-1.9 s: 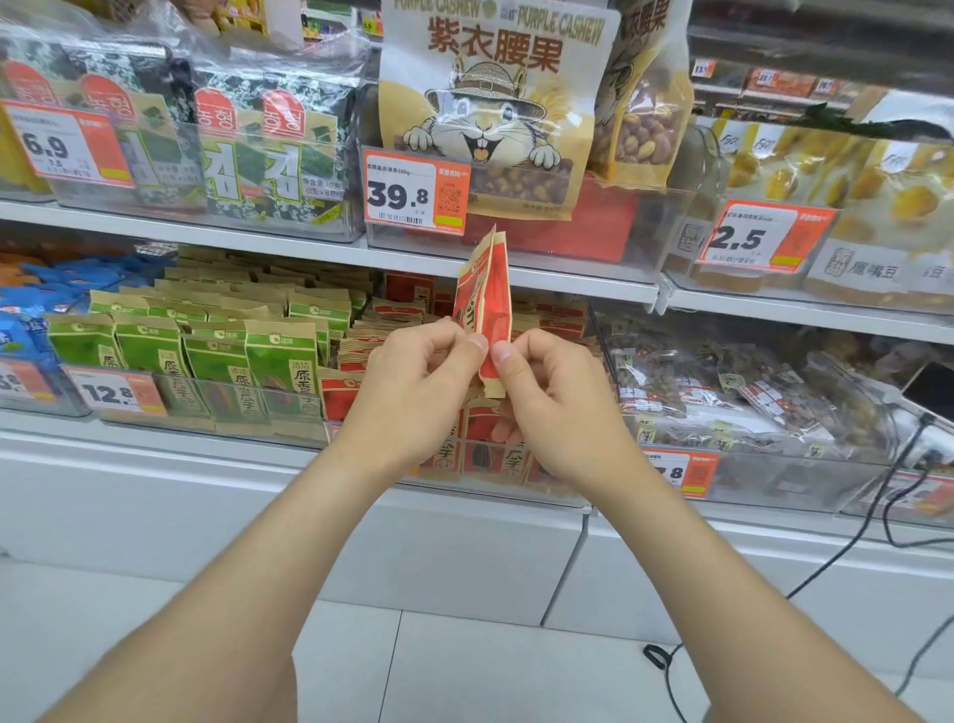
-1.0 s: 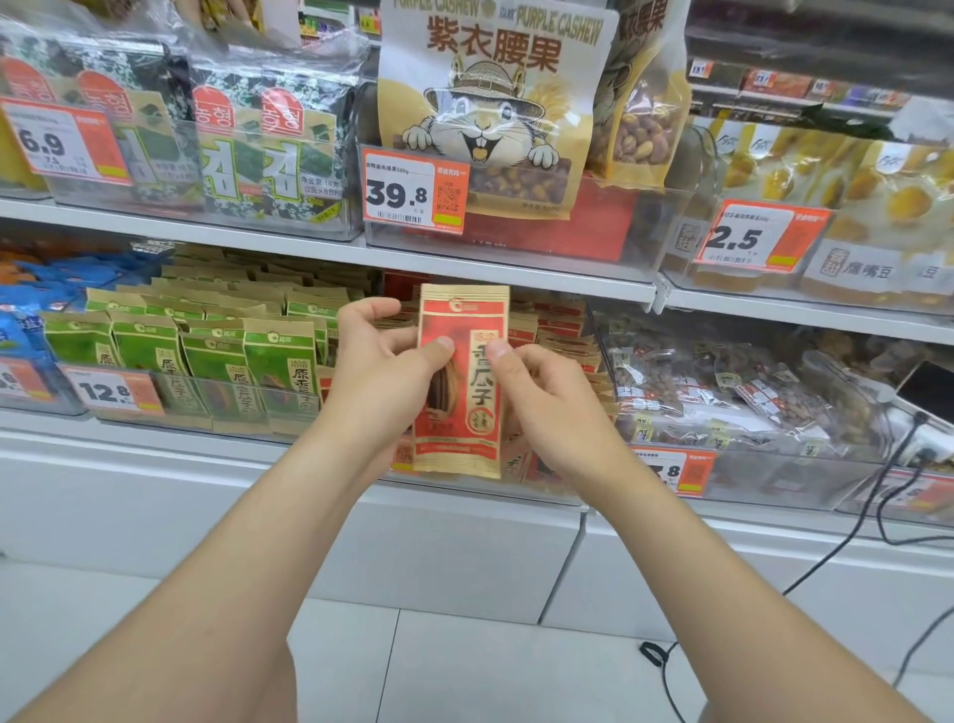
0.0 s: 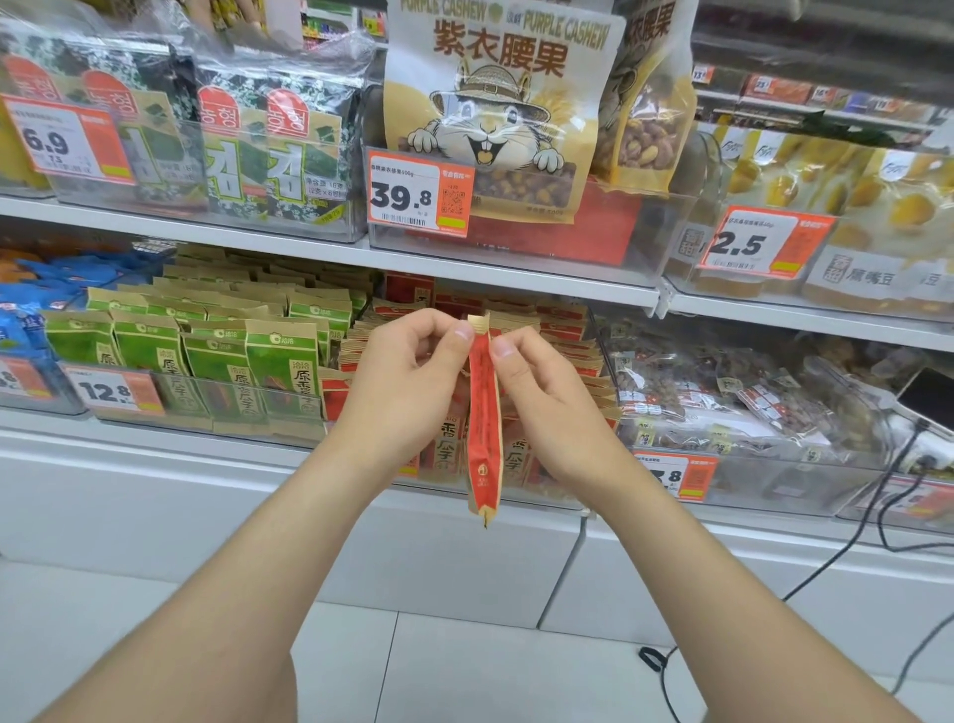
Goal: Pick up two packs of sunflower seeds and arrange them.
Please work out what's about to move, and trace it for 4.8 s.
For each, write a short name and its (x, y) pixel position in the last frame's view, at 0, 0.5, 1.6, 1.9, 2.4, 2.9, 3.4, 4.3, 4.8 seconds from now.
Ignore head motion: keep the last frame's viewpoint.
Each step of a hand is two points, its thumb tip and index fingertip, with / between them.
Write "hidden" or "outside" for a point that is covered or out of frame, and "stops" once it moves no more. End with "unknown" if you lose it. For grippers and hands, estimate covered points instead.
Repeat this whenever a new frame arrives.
red and tan sunflower seed pack: (483, 417) (471, 416) (503, 327) (499, 328) (487, 332) (497, 355) (484, 398) (528, 371) (563, 323)
left hand: (463, 324)/(479, 351) (462, 319)/(473, 348) (496, 342)/(483, 385) (488, 340)/(477, 383) (471, 322)/(469, 325) (463, 355)/(484, 345) (454, 326)/(479, 358) (533, 453)/(510, 391) (492, 412)/(479, 367)
right hand: (496, 344)/(484, 374) (480, 355)/(475, 391) (509, 344)/(494, 372) (496, 390)/(500, 396) (461, 398)/(521, 380) (510, 366)/(526, 332) (533, 331)/(512, 371) (572, 342)/(568, 349) (580, 326)/(613, 313)

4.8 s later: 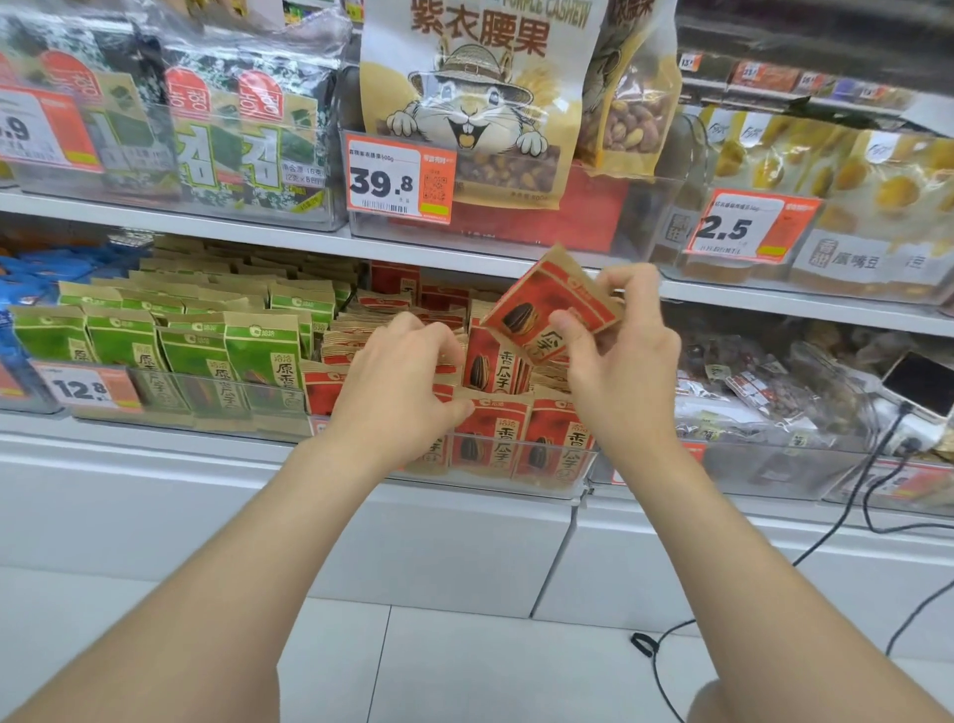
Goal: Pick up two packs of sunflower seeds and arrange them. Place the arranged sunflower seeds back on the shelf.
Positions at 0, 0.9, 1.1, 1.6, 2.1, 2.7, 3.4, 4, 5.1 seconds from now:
red and tan sunflower seed pack: (549, 310) (505, 383) hidden hidden hidden hidden hidden hidden hidden
red and tan sunflower seed pack: (498, 355) (498, 355) (486, 338) (489, 333) (534, 296) (446, 372) (437, 403) (476, 349) (486, 313)
left hand: (478, 402)/(464, 356) (494, 393)/(482, 385) (485, 395)/(482, 383) (486, 398)/(483, 387) (446, 326)/(456, 314) (416, 295)/(408, 288) (444, 297)/(458, 335) (472, 299)/(470, 364) (472, 307)/(470, 372)
right hand: (566, 312)/(598, 299) (515, 338)/(497, 340) (509, 354)/(499, 337) (523, 304)/(518, 306) (585, 272)/(578, 263) (473, 327)/(460, 324) (457, 347)/(453, 378) (481, 332)/(485, 381) (480, 350)/(474, 389)

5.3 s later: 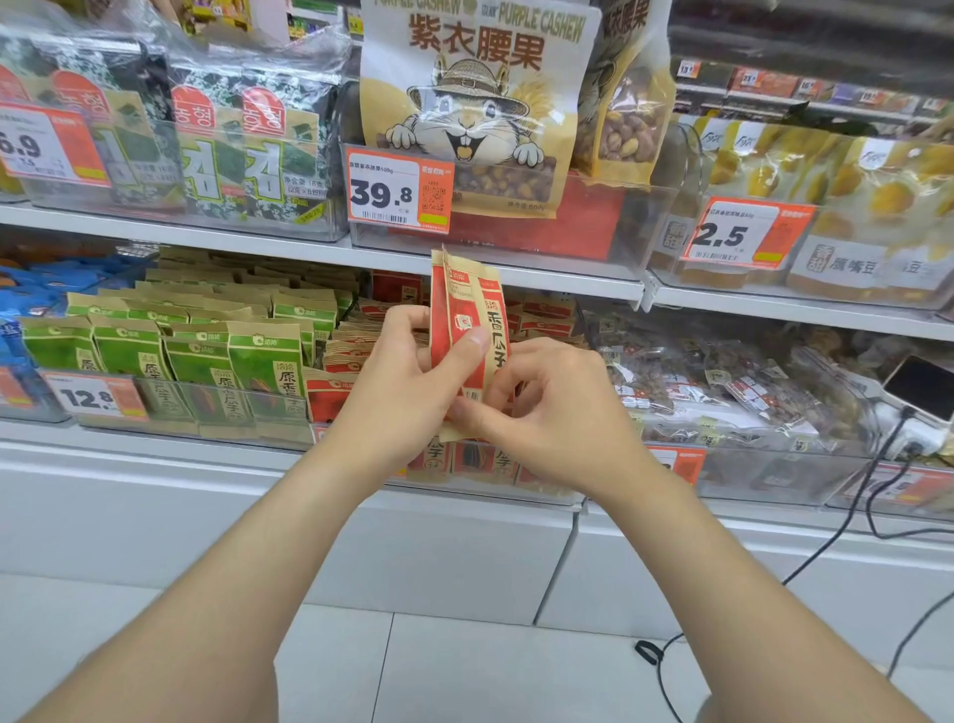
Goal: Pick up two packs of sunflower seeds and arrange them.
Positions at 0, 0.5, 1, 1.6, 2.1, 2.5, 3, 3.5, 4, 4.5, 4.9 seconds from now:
red and tan sunflower seed pack: (470, 331) (475, 347) (503, 370) (481, 444) (503, 462) (494, 443) (481, 460) (474, 437) (526, 374) (542, 368) (525, 420)
left hand: (475, 326)/(460, 325) (448, 318)/(477, 317) (478, 337)/(498, 361) (492, 369)/(479, 361) (499, 388)/(479, 400) (481, 369)/(478, 396) (479, 365)/(484, 399) (453, 349)/(479, 387) (515, 401)/(508, 457) (514, 385)/(521, 414) (485, 398)/(509, 391)
right hand: (449, 404)/(500, 427) (497, 374)/(503, 355) (535, 318)/(515, 349) (520, 355)/(508, 410) (544, 380)/(546, 442) (524, 355)/(511, 419) (493, 407)/(477, 411) (474, 455)/(490, 447) (526, 377)/(526, 446) (544, 379)/(542, 394) (542, 372)/(509, 389)

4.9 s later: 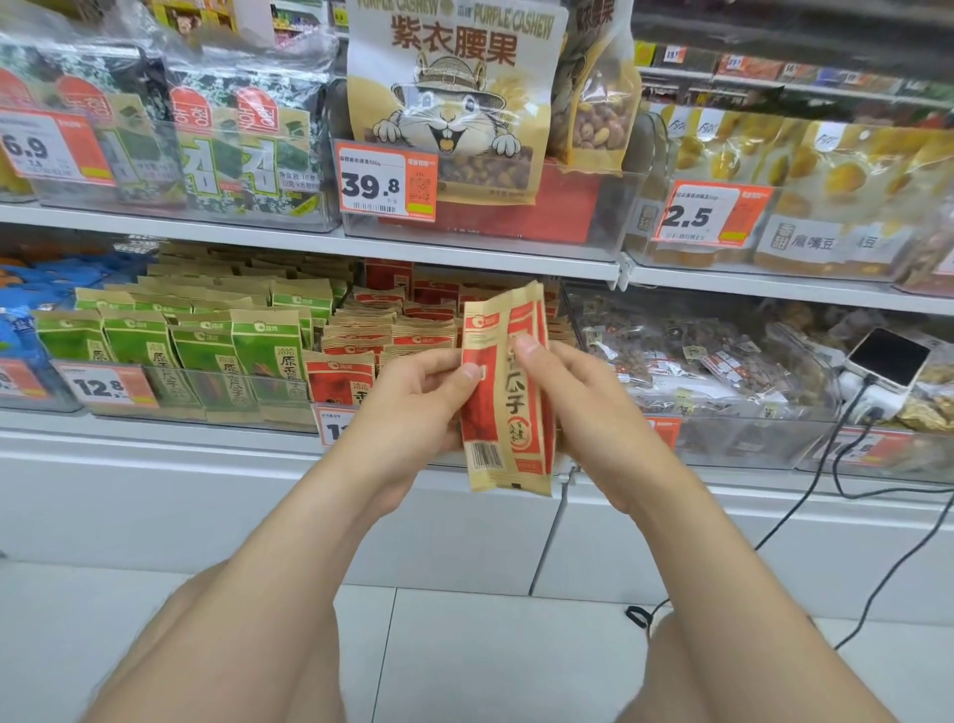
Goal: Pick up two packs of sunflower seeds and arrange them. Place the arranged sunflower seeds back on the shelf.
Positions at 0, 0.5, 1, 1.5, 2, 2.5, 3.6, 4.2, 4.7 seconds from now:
red and tan sunflower seed pack: (507, 389) (521, 392) (573, 302) (539, 313) (545, 320) (519, 287) (478, 354) (481, 359) (479, 365)
left hand: (471, 370)/(493, 364) (484, 354)/(501, 373) (481, 346)/(482, 343) (476, 373)/(455, 361) (454, 364)/(459, 355) (467, 362)/(462, 374) (457, 388)/(445, 397) (469, 400)/(449, 387) (464, 394)/(456, 376)
right hand: (520, 343)/(492, 361) (510, 391)/(523, 344) (572, 302)/(588, 308) (556, 307)/(583, 267) (587, 333)/(578, 301) (559, 285)/(557, 284) (510, 351)/(488, 346) (480, 389)/(474, 332) (490, 373)/(472, 331)

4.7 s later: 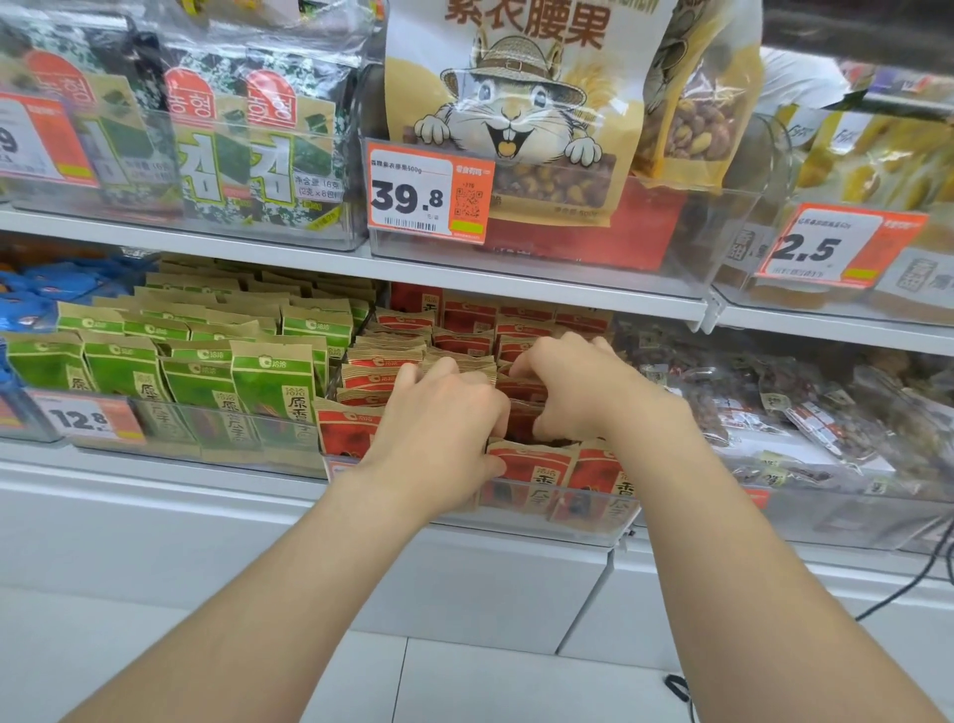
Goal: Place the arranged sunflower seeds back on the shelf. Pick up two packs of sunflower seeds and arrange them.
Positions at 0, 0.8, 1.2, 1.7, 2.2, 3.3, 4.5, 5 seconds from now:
red and tan sunflower seed pack: hidden (518, 358) (518, 362) (534, 369) (545, 367) (505, 478) (571, 391) (537, 452)
left hand: (510, 455)/(500, 432) (523, 452)/(507, 375) (525, 445)/(507, 393) (511, 402)/(506, 393) (504, 311)/(515, 300) (487, 352)/(526, 369) (552, 375)/(578, 431) (507, 370)/(544, 385)
right hand: (537, 423)/(514, 368) (549, 363)/(539, 379) (539, 381)/(534, 369) (565, 345)/(558, 348) (584, 275)/(565, 252) (536, 414)/(518, 437) (567, 415)/(566, 456) (524, 462)/(577, 466)

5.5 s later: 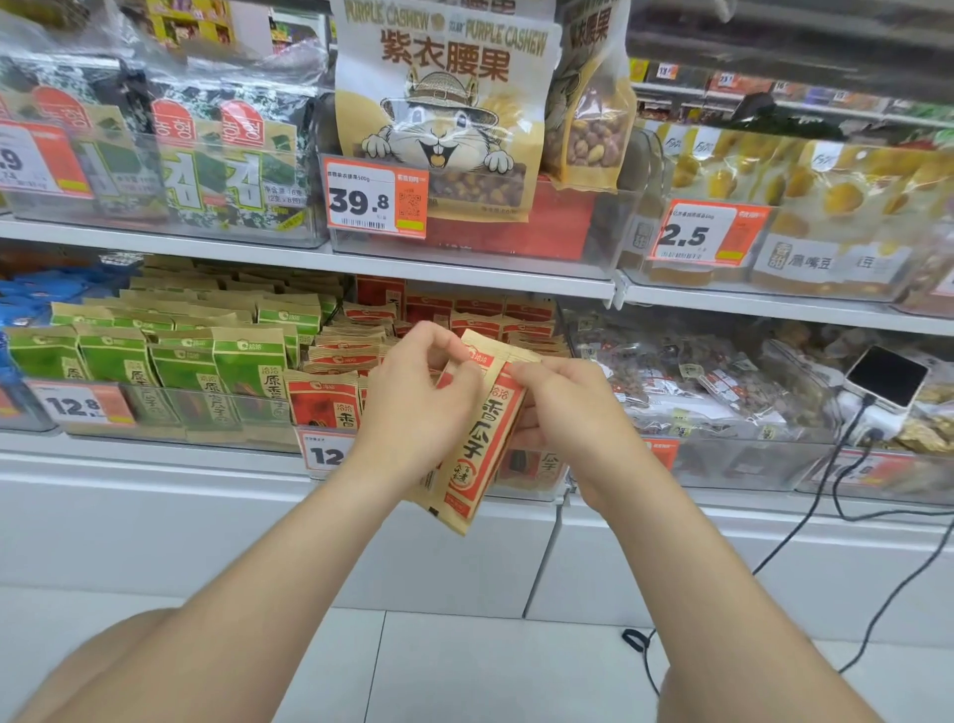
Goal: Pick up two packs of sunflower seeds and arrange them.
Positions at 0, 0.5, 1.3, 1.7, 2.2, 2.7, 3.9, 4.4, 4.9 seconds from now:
red and tan sunflower seed pack: (471, 431) (482, 464) (476, 436) (489, 420) (474, 382) (514, 346) (515, 359) (509, 321) (508, 313)
left hand: (476, 354)/(468, 352) (507, 363)/(491, 391) (485, 348)/(484, 363) (495, 347)/(497, 373) (459, 308)/(464, 352) (483, 354)/(506, 384) (460, 323)/(481, 345) (434, 349)/(447, 358) (490, 367)/(461, 397)
right hand: (516, 374)/(493, 391) (513, 368)/(516, 411) (519, 347)/(485, 372) (521, 338)/(496, 361) (473, 403)/(479, 393) (518, 350)/(495, 390) (546, 361)/(555, 329) (538, 323)/(537, 319) (544, 321)/(544, 321)

